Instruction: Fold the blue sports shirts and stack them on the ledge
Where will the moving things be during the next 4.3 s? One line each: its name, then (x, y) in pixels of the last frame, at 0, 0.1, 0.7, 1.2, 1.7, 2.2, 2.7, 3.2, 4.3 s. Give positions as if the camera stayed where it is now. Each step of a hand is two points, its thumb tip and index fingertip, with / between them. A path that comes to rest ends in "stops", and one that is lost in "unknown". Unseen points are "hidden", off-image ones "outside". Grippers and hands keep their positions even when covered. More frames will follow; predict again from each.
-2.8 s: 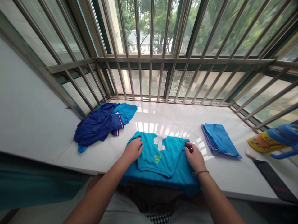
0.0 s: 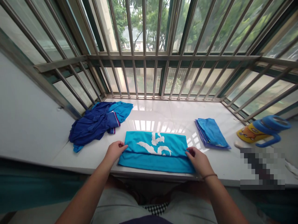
turquoise T-shirt with white print: (156, 151) (157, 151) (157, 152) (156, 152) (157, 153) (156, 156) (157, 162) (156, 161) (128, 157)
left hand: (129, 145)/(125, 147) (130, 143)/(125, 146) (122, 149)/(122, 147) (130, 152)/(132, 151) (132, 136)/(135, 130) (124, 147)/(127, 147) (122, 168)/(124, 167) (138, 160)/(137, 149) (139, 189)/(146, 180)
right hand: (186, 152)/(186, 151) (187, 150)/(187, 150) (191, 154)/(190, 152) (183, 156)/(181, 156) (178, 139)/(177, 132) (188, 148)/(186, 148) (190, 174)/(190, 173) (185, 162)/(190, 168) (132, 164)/(134, 165)

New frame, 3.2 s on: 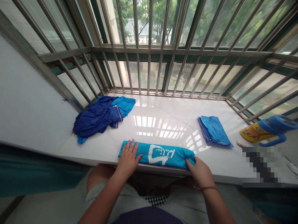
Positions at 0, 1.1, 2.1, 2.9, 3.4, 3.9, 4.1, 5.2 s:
turquoise T-shirt with white print: (157, 155) (131, 151) (142, 154) (222, 110) (219, 120) (217, 129) stops
left hand: (140, 154)/(139, 143) (140, 181)/(147, 173) (125, 164)/(131, 154) (130, 164)/(130, 153) stops
right hand: (186, 158)/(190, 163) (134, 157)/(136, 158) (150, 150)/(152, 149) (232, 114)/(225, 113) unknown

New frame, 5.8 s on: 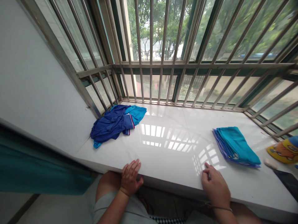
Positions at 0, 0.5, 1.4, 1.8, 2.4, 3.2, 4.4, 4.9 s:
navy polo shirt with striped trim: (111, 123) (111, 123) (111, 123) (113, 120) (111, 123) (149, 161) hidden (150, 218)
left hand: (140, 174)/(141, 163) (140, 174)/(141, 163) (136, 150)/(137, 150) (114, 122)/(115, 123) (119, 129)/(120, 130) outside/(183, 219) unknown
right hand: (205, 173)/(203, 173) (205, 173)/(202, 173) (205, 172)/(202, 172) (205, 172)/(202, 171) (204, 172)/(201, 171) (170, 193)/(168, 183) unknown

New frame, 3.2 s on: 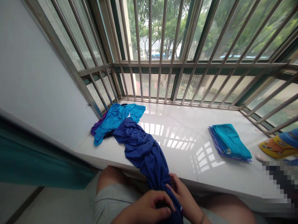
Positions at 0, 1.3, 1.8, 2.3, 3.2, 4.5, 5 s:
navy polo shirt with striped trim: (147, 156) hidden (147, 202) (182, 196) (167, 205) hidden (166, 196)

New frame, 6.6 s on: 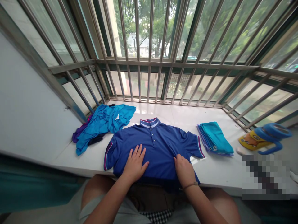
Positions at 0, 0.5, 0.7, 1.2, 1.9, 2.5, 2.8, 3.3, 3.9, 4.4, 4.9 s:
navy polo shirt with striped trim: (156, 151) (155, 155) (153, 155) (151, 158) (154, 160) (155, 160) (154, 160) (154, 154) (153, 152) (155, 152) (152, 154)
left hand: (146, 161)/(146, 148) (138, 167)/(141, 157) (118, 151)/(113, 144) unknown
right hand: (175, 158)/(177, 161) (176, 174)/(178, 180) (181, 160)/(182, 162) (198, 153)/(203, 155) (214, 164)/(226, 169) (175, 144)/(177, 140) (164, 136)/(167, 137) (163, 124)/(166, 124) (203, 155)/(206, 154) (207, 151)/(209, 150) (173, 158)/(175, 150)

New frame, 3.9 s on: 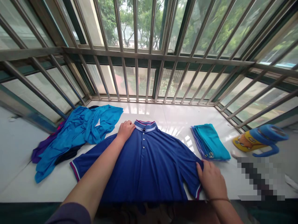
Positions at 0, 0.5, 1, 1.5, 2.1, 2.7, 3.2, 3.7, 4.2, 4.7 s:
navy polo shirt with striped trim: (143, 163) (145, 165) (142, 167) (142, 170) (148, 167) (150, 171) (143, 172) stops
left hand: (134, 126)/(134, 127) (136, 159)/(140, 152) (88, 172)/(78, 175) (86, 155)/(82, 157) (117, 188)/(124, 174) (114, 183)/(117, 181) (99, 177)/(102, 175) (97, 178)/(102, 174) (97, 178)/(103, 173) (95, 181)/(104, 174)
right hand: (198, 162)/(201, 161) (203, 159)/(205, 157) (166, 169)/(168, 158) (166, 169)/(168, 158) (166, 169)/(168, 158) (136, 143)/(138, 140) (123, 127)/(124, 126) (119, 139)/(122, 138) (113, 136)/(118, 138) (112, 136)/(117, 133)

